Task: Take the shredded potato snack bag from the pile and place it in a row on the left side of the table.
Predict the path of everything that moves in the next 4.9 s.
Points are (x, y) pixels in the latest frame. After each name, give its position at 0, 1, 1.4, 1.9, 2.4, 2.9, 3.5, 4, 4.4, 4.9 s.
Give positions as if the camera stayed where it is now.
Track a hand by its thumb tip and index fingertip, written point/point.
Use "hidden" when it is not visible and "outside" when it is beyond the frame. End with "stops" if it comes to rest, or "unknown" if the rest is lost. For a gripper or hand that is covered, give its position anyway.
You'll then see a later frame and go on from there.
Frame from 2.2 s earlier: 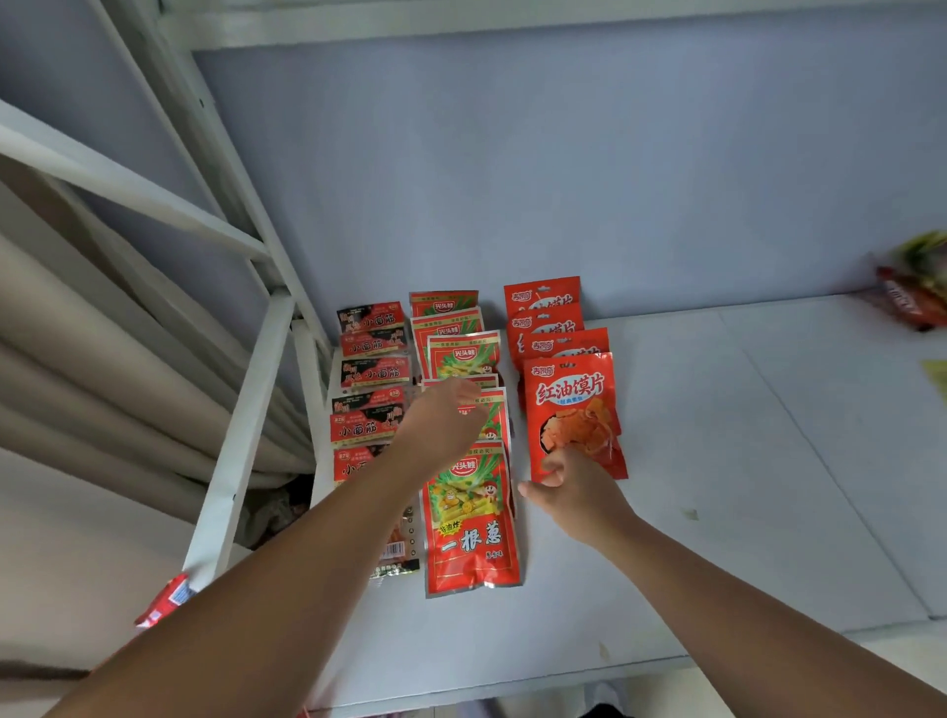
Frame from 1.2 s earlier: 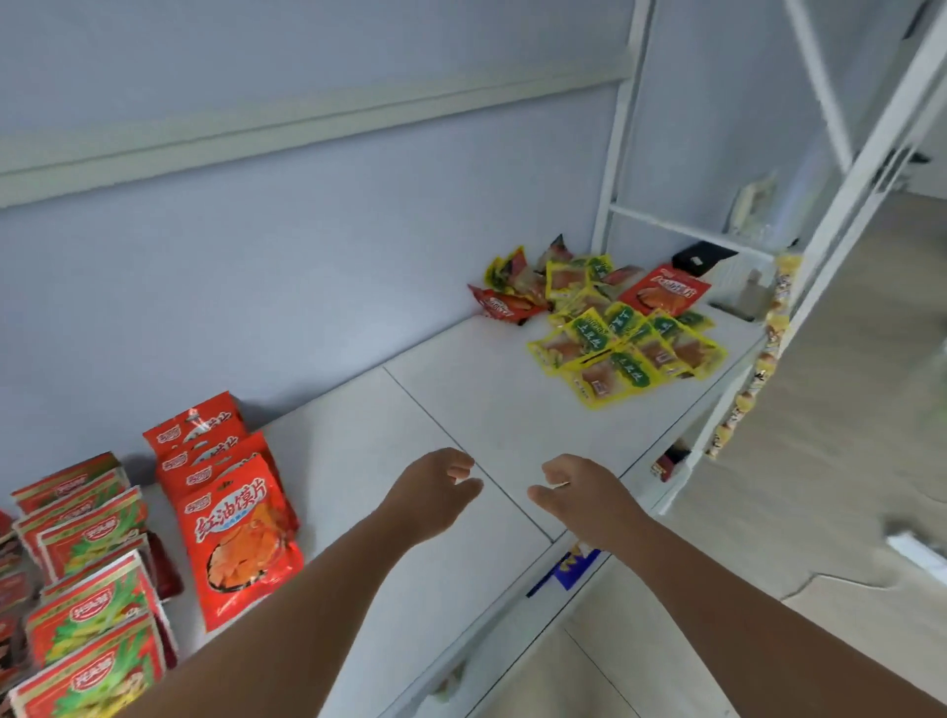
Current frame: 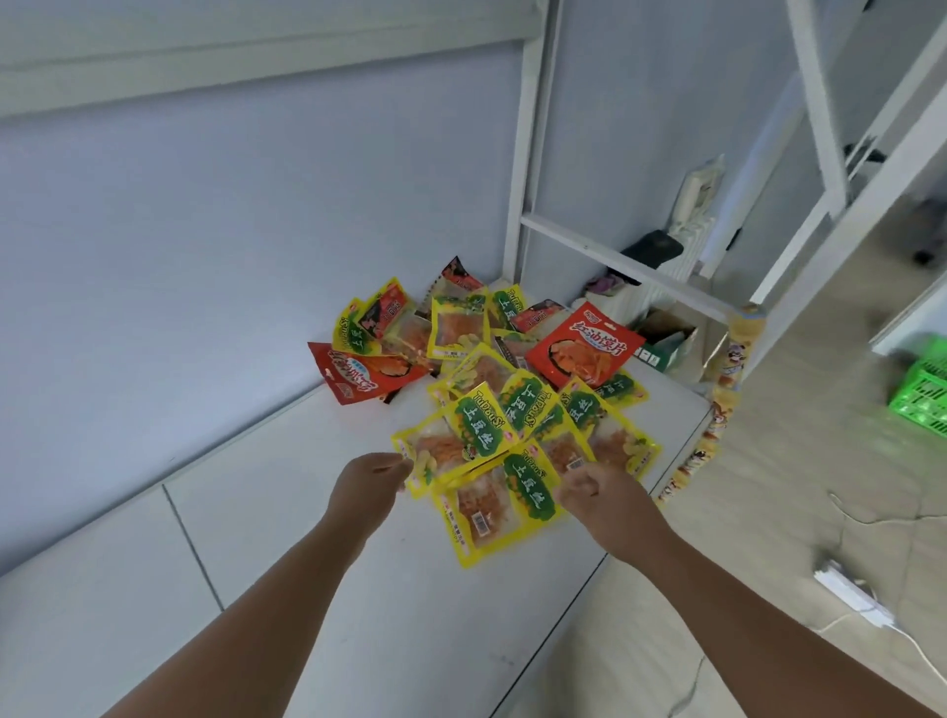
red chili-oil chip bag: (364, 373) (369, 361) (343, 346) (275, 369) (241, 413) (148, 611) outside outside outside outside
red chili-oil chip bag: (584, 348) (568, 329) (528, 308) (447, 284) (352, 390) (292, 566) outside outside outside outside
left hand: (407, 466)/(412, 479) (388, 361)/(382, 372) (340, 360)/(336, 361) (242, 373)/(252, 375) (205, 407)/(213, 406) (99, 608)/(109, 606) outside outside outside outside
right hand: (553, 487)/(563, 481) (571, 332)/(580, 332) (529, 316)/(534, 311) (461, 289)/(460, 290) (373, 384)/(367, 372) (307, 535)/(299, 527) outside outside outside outside

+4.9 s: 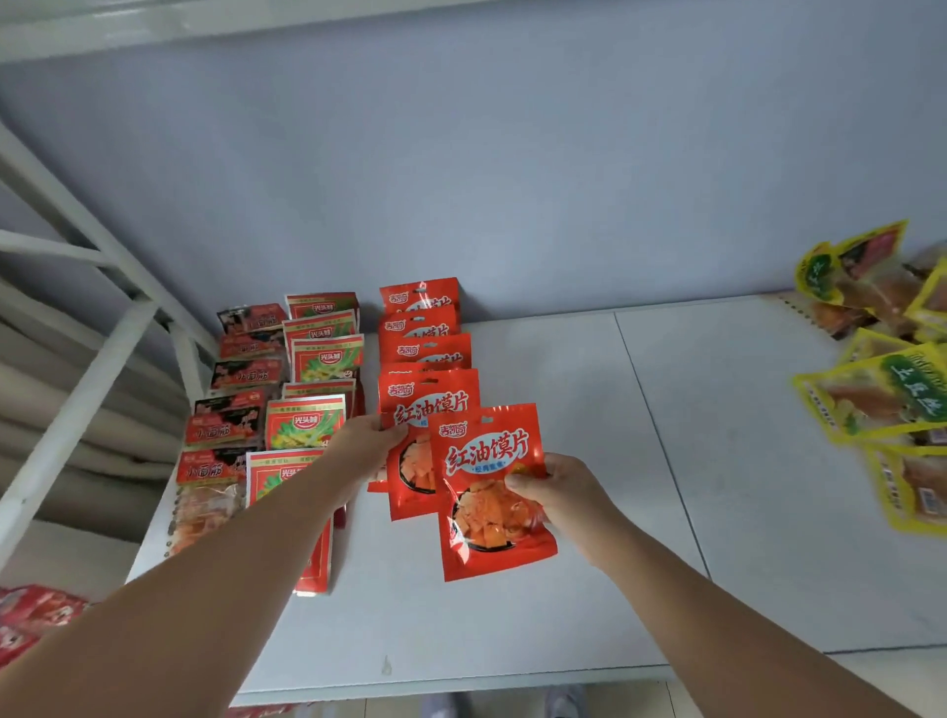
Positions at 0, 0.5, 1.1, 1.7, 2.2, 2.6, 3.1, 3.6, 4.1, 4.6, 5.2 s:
red chili-oil chip bag: (426, 440) (413, 429) stops
red chili-oil chip bag: (494, 490) (425, 526) (412, 536) (405, 544) (403, 541) (404, 536) (404, 523) stops
yellow shredded potato bag: (913, 486) (913, 486) (913, 486) (913, 486) (913, 486) (913, 486) (913, 486) (913, 486) (913, 486) (913, 486) (933, 498)
left hand: (412, 418)/(409, 429) (378, 446)/(382, 458) (371, 437)/(382, 445) (390, 466)/(384, 448) (396, 461)/(389, 433) (393, 458)/(387, 427) (395, 453)/(390, 421) (554, 489)/(551, 461) (844, 605)/(826, 571) outside/(937, 574) outside
right hand: (500, 469)/(502, 464) (435, 512)/(443, 507) (417, 511)/(457, 497) (421, 482)/(447, 461) (407, 429)/(433, 403) (418, 427)/(442, 415) (454, 445)/(493, 425) (625, 513)/(642, 512) outside outside outside

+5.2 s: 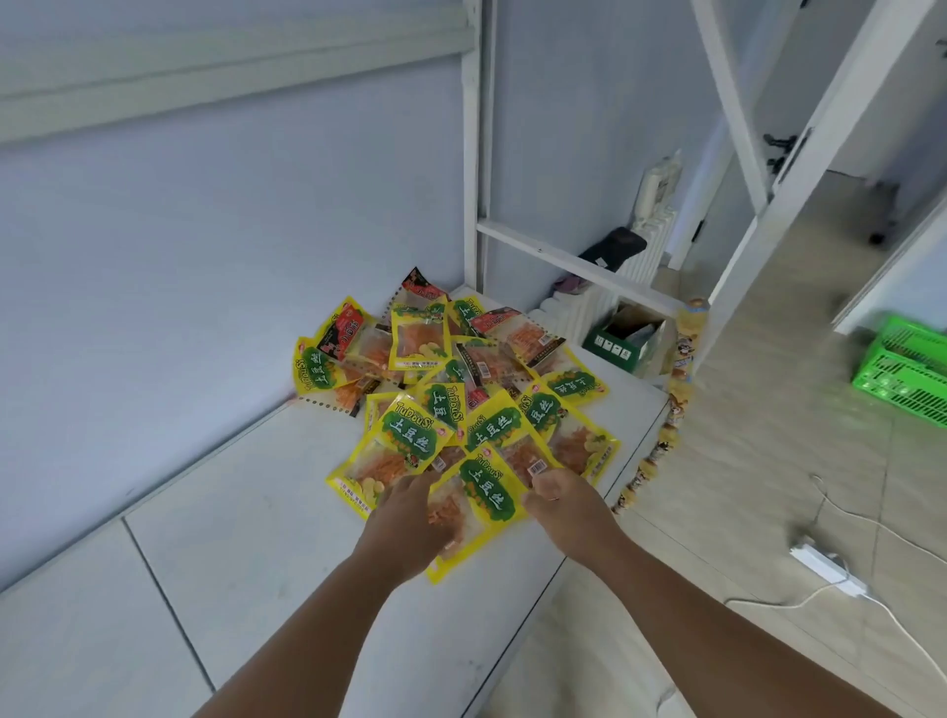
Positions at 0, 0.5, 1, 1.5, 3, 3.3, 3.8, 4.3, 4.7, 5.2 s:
yellow shredded potato bag: (466, 511) (454, 510) (449, 501) (457, 473) outside outside outside outside outside outside
yellow shredded potato bag: (512, 441) (508, 457) (506, 457) (518, 384) outside (72, 673) (76, 665) outside outside outside
left hand: (452, 523)/(437, 466) (451, 534)/(414, 483) (450, 513)/(420, 491) (452, 491)/(443, 480) outside outside outside outside outside (98, 607)/(95, 590)
right hand: (523, 492)/(530, 481) (524, 444)/(537, 425) (509, 455)/(514, 463) (529, 383)/(535, 389) outside (77, 680)/(72, 685) (78, 665)/(75, 662) outside/(8, 687) outside/(50, 636) (164, 595)/(196, 567)

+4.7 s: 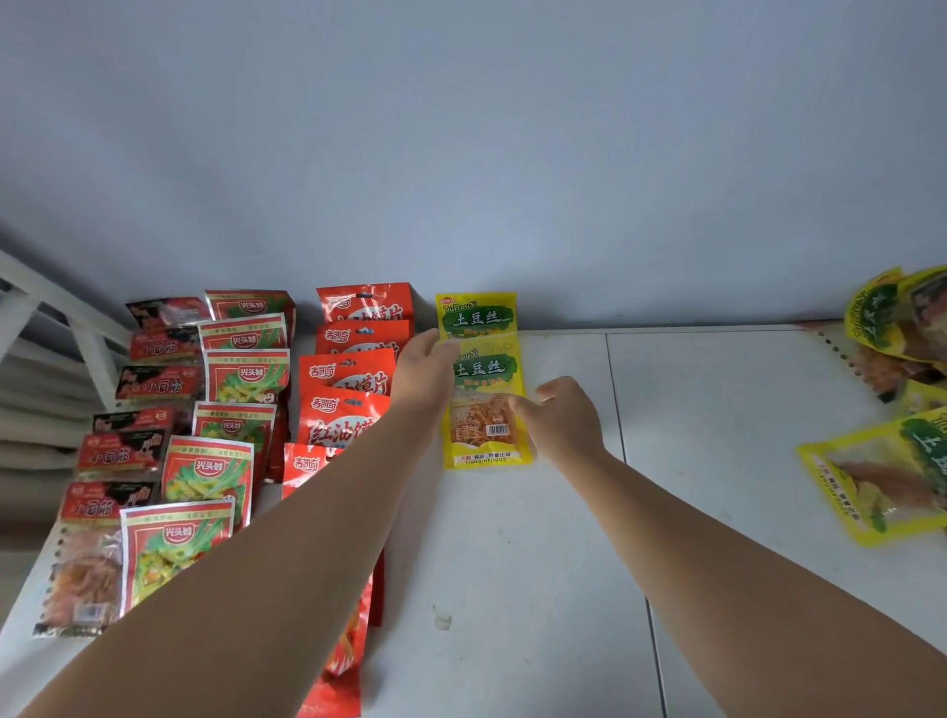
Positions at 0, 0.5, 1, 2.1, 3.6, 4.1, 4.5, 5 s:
yellow shredded potato bag: (485, 403) (482, 367) stops
yellow shredded potato bag: (880, 477) (880, 477) (880, 477) (945, 511) (471, 431) (470, 391) stops
yellow shredded potato bag: outside outside outside outside (543, 452) (501, 469) (481, 479) (481, 470)
left hand: (448, 340)/(441, 327) (633, 424)/(625, 403) (907, 529)/(882, 495) outside/(906, 509) (460, 448)/(461, 445) (438, 457)/(455, 454) (438, 475)/(456, 445) (464, 462)/(455, 400)
right hand: (514, 394)/(538, 391) (681, 459)/(698, 449) outside outside (552, 482)/(548, 472) (510, 498)/(512, 499) (507, 498)/(513, 486) (562, 494)/(563, 474)

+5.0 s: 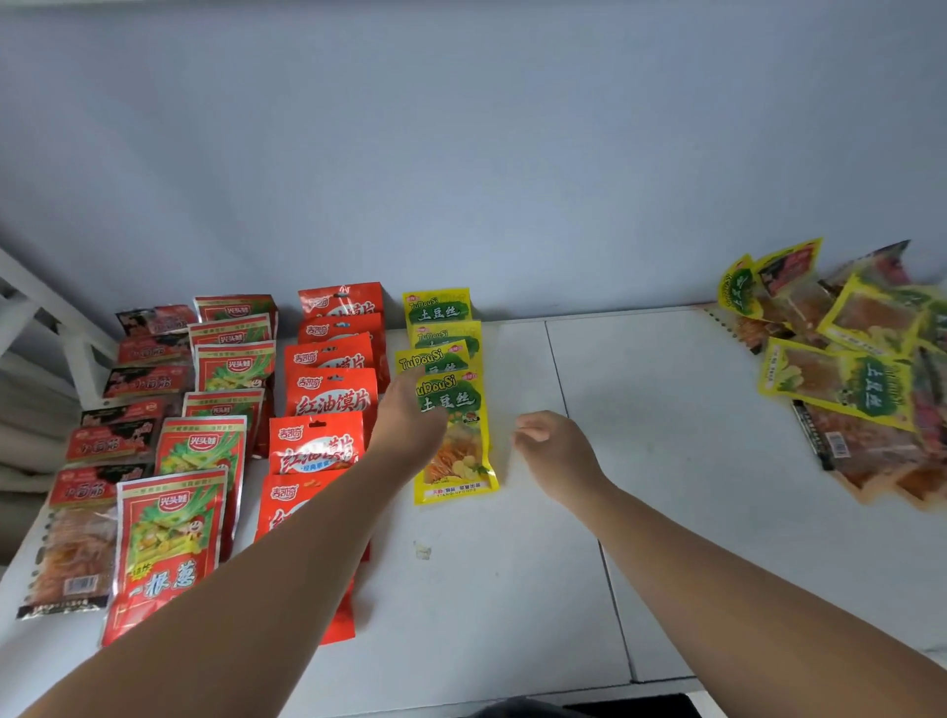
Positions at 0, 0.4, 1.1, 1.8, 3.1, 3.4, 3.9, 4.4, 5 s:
yellow shredded potato bag: (839, 382) (839, 382) (839, 382) (822, 383) (765, 348) (771, 334) (811, 310) (859, 404) (630, 459)
yellow shredded potato bag: (873, 317) (873, 317) (873, 317) (873, 317) (880, 290) (916, 284) outside outside (830, 463)
left hand: (435, 409)/(424, 363) (577, 419)/(571, 391) (925, 557)/(911, 525) (841, 404)/(841, 368) (795, 334)/(790, 328) (810, 324)/(796, 312) (866, 305)/(845, 271) (943, 419)/(911, 362) (641, 464)/(647, 411)
right hand: (518, 435)/(517, 423) (655, 438)/(656, 424) outside outside (881, 277)/(892, 260) (920, 273)/(922, 266) outside outside (851, 427)/(854, 424)

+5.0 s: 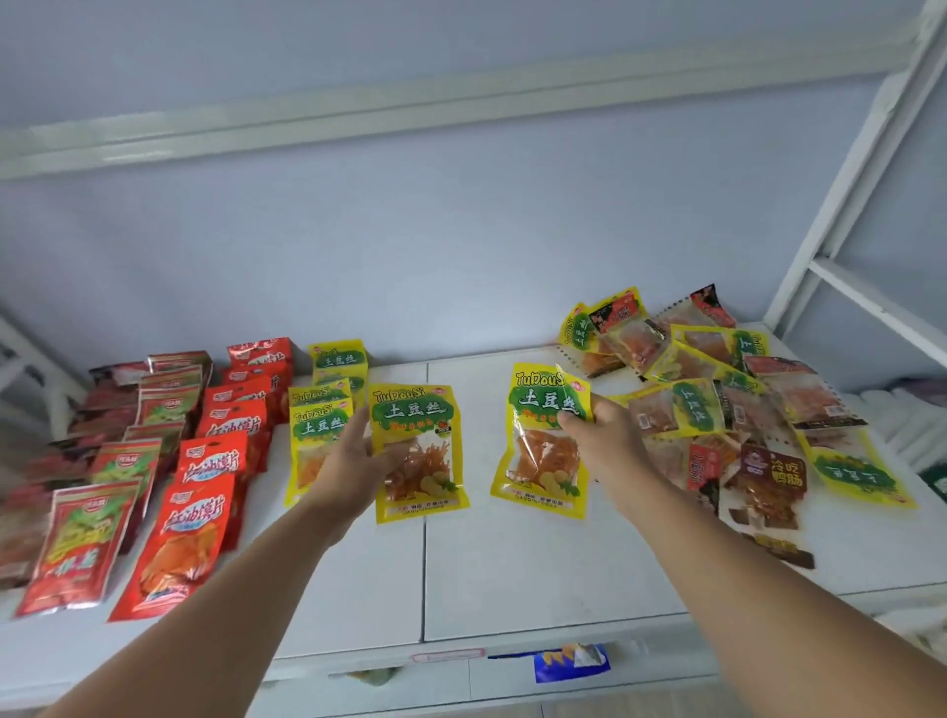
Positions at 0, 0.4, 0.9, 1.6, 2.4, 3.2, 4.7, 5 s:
yellow shredded potato bag: (417, 450) (314, 487) (316, 465) (318, 459) (318, 459) (318, 459) (318, 459) hidden
yellow shredded potato bag: (545, 440) (388, 487) (318, 534) (310, 520) (310, 520) (310, 520) hidden hidden
clear gluten snack bag with red-black top: (688, 466) (688, 466) (688, 466) (688, 466) (688, 466) (688, 466) (610, 328) (612, 328)
left hand: (407, 447)/(399, 403) (294, 482)/(292, 447) (273, 497)/(289, 469) (266, 491)/(274, 457) (518, 512)/(527, 489) (683, 519)/(681, 491) (619, 335)/(606, 341) (616, 333)/(605, 335)
right hand: (562, 412)/(551, 407) (401, 462)/(388, 455) (324, 506)/(323, 505) (350, 497)/(367, 491) (601, 524)/(616, 514) (766, 566)/(770, 558) (659, 310)/(651, 324) (655, 320)/(651, 324)

